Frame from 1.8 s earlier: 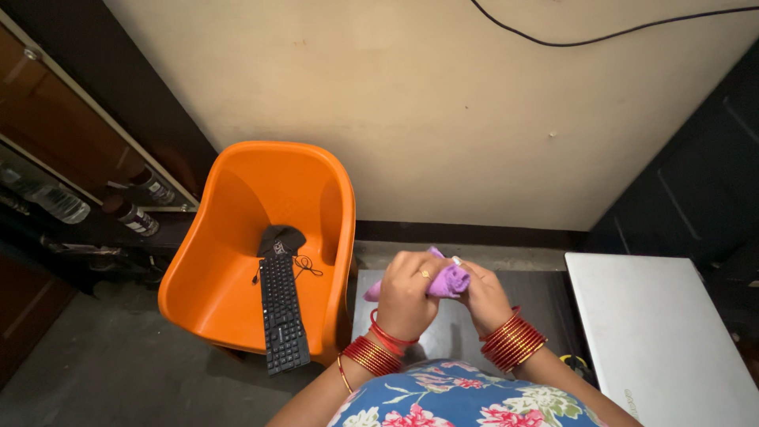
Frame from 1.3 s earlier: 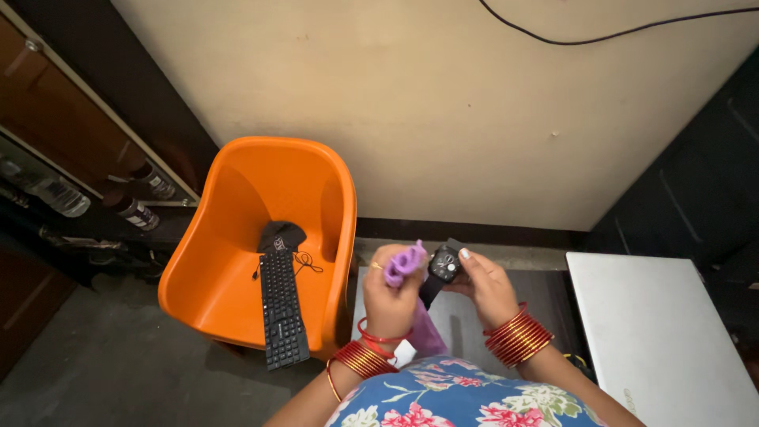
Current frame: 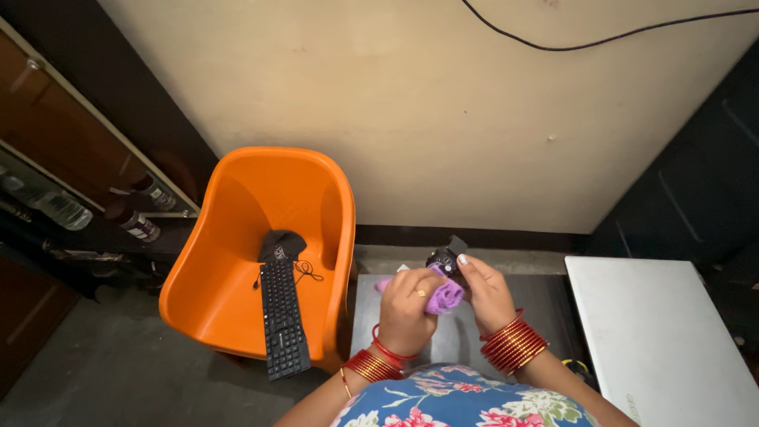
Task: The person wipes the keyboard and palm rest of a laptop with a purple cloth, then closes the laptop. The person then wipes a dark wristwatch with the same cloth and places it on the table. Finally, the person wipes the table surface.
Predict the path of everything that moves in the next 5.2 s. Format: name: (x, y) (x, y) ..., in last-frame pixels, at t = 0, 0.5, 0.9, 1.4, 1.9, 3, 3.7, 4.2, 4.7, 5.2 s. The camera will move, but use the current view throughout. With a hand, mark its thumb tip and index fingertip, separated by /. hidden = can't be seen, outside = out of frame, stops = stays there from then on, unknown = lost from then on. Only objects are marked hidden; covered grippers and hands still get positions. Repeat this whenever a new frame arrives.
purple cloth: (440, 293) (430, 280) (442, 287) (438, 310) (425, 294) (404, 291) (426, 285) (417, 292) (418, 294) (423, 295)
left hand: (434, 300)/(443, 281) (436, 287)/(434, 261) (432, 295)/(439, 256) (448, 317)/(449, 293) (432, 280)/(426, 257) (394, 267)/(387, 251) (421, 295)/(423, 253) (418, 295)/(421, 264) (425, 301)/(421, 268) (432, 307)/(418, 271)
right hand: (465, 261)/(448, 260) (452, 272)/(432, 271) (450, 276)/(433, 275) (471, 261)/(450, 258) (457, 269)/(436, 267) (470, 260)/(449, 255) (461, 262)/(441, 260) (467, 260)/(446, 254) (473, 258)/(452, 253) (475, 258)/(453, 254)

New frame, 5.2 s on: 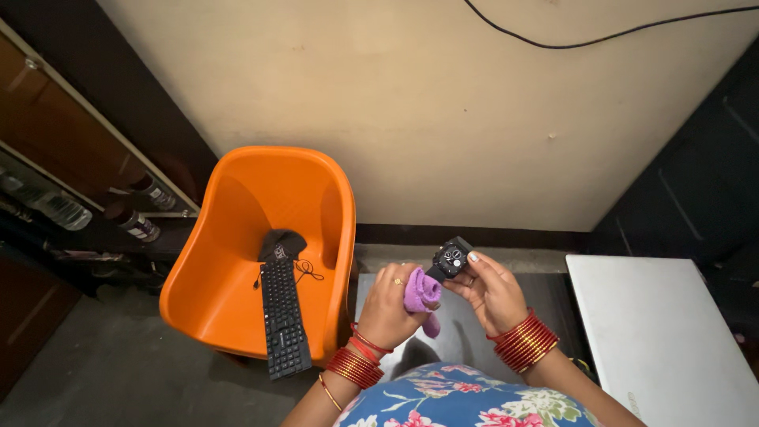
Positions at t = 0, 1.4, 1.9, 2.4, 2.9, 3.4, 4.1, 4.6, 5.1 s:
purple cloth: (422, 293) (445, 298) (440, 289) (444, 289) (441, 292) (438, 284) (439, 287) (429, 277) (429, 272)
left hand: (431, 305)/(418, 270) (438, 310)/(453, 270) (440, 303)/(453, 272) (438, 293)/(443, 266) (440, 303)/(449, 276) (431, 286)/(433, 263) (434, 292)/(434, 269) (424, 283)/(425, 260) (424, 278)/(425, 258)
right hand: (475, 256)/(453, 252) (474, 257)/(457, 254) (462, 268)/(445, 264) (460, 269)/(444, 269) (462, 271)/(446, 264) (458, 271)/(441, 268) stops

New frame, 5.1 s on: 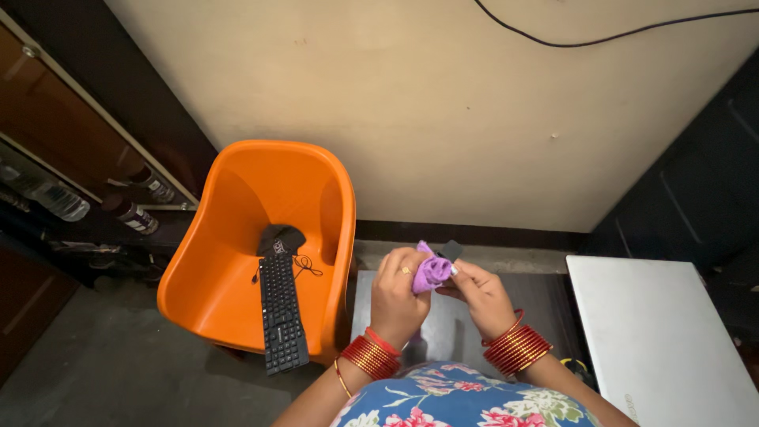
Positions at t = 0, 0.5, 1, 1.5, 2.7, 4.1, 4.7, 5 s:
purple cloth: (431, 272) (425, 264) (399, 279) (441, 277) (445, 296) (448, 305) (449, 328) (414, 307)
dark wristwatch: (445, 256) (438, 277) (433, 275) hidden (448, 270) (445, 274) (446, 286) (448, 288)
left hand: (425, 277)/(427, 257) (419, 269)/(423, 250) (396, 255)/(393, 239) (445, 299)/(450, 269) (436, 305)/(444, 275) (441, 316)/(453, 287) (436, 337)/(452, 311) (407, 310)/(411, 285)

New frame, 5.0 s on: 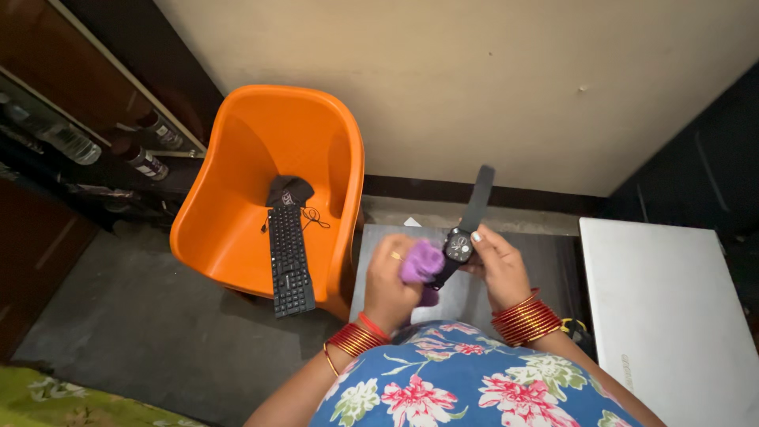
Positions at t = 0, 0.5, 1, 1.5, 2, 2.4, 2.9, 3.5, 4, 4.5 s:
purple cloth: (422, 266) (425, 266) (421, 269) (392, 278) (368, 273) (330, 257) (362, 280) (383, 280) (372, 280) (346, 269)
dark wristwatch: (459, 247) (443, 260) (441, 267) (429, 270) (422, 276) (458, 256) (415, 272) (429, 266) (430, 259) (462, 247)
left hand: (415, 269)/(419, 244) (441, 261)/(441, 253) (439, 270)/(436, 259) (390, 251)/(390, 252) (358, 266)/(355, 253) (318, 247)/(324, 238) (350, 266)/(353, 253) (378, 268)/(374, 252) (359, 265)/(367, 255) (306, 242)/(306, 232)
right hand: (478, 238)/(465, 226) (454, 254)/(448, 240) (449, 261)/(447, 254) (441, 264)/(436, 258) (432, 269)/(429, 265) (474, 245)/(459, 236) (398, 275)/(405, 267) (409, 269)/(420, 259) (410, 259)/(422, 251) (443, 239)/(456, 235)

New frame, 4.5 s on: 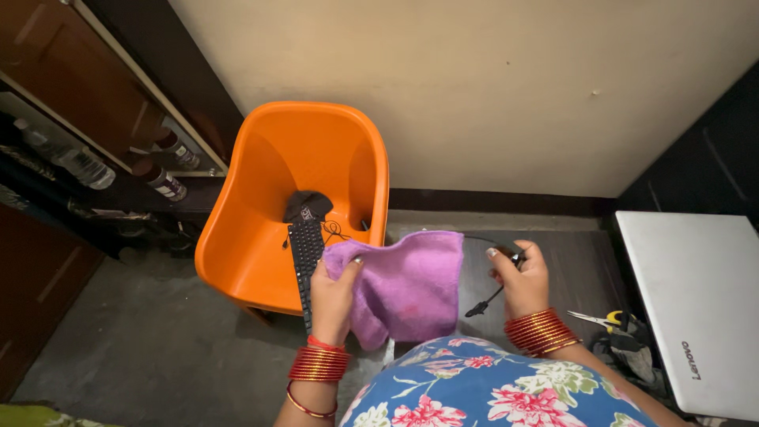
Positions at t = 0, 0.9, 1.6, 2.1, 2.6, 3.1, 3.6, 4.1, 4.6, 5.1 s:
purple cloth: (398, 287) (519, 219) (456, 296) (460, 289) (481, 283) (490, 245) (474, 307) (478, 296) (476, 292) (475, 256)
dark wristwatch: (515, 260) (601, 333) (543, 284) (546, 290) (572, 287) stops
left hand: (358, 261)/(355, 251) (492, 265)/(502, 249) (459, 358)/(452, 342) (444, 335)/(453, 317) (426, 275)/(429, 269) (427, 278)/(439, 272) (416, 329)/(426, 325) (426, 280)/(429, 264) (475, 314)/(477, 282) (470, 268)/(472, 239)
right hand: (493, 252)/(506, 248) (605, 309)/(586, 314) (543, 286)/(554, 279) (522, 307)/(528, 281) (532, 272)/(523, 262) (562, 308)/(546, 288) (536, 352)/(532, 344) (524, 301)/(536, 277) (485, 309)/(488, 278) (482, 273)/(500, 247)

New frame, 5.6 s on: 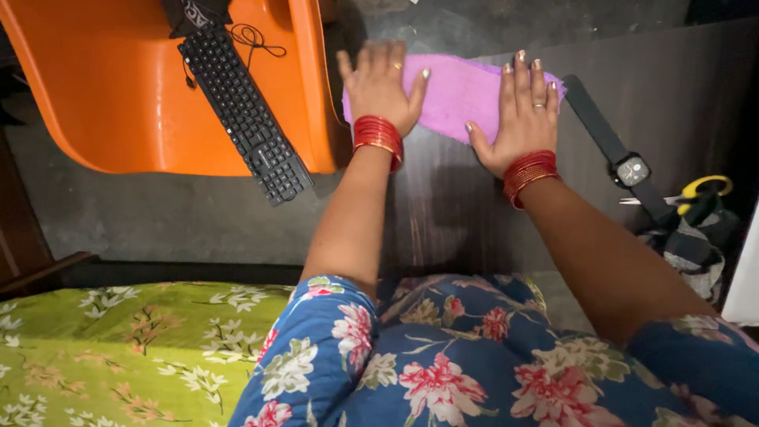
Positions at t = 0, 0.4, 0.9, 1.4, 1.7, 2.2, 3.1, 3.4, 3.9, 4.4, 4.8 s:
purple cloth: (453, 98) (454, 96) (456, 96) (458, 93) (456, 89) (458, 85) (489, 93) (476, 113) (435, 110) (445, 117) (449, 164)
left hand: (427, 72)/(396, 40) (420, 53)/(396, 55) (419, 40)/(402, 53) (421, 26)/(417, 22) (423, 21)/(416, 18) (439, 27)/(428, 30) (473, 98)/(467, 103) (452, 118)/(442, 124) (388, 103)/(370, 84) (461, 150)/(449, 99) (442, 181)/(445, 143)
right hand: (472, 126)/(511, 68) (474, 124)/(512, 69) (484, 135)/(499, 133) (479, 134)/(496, 141) (480, 135)/(495, 144) (478, 131)/(493, 142) (481, 133)/(497, 139) (479, 141)/(488, 137) (481, 126)/(494, 116) (484, 140)/(496, 90) (460, 189)/(473, 132)

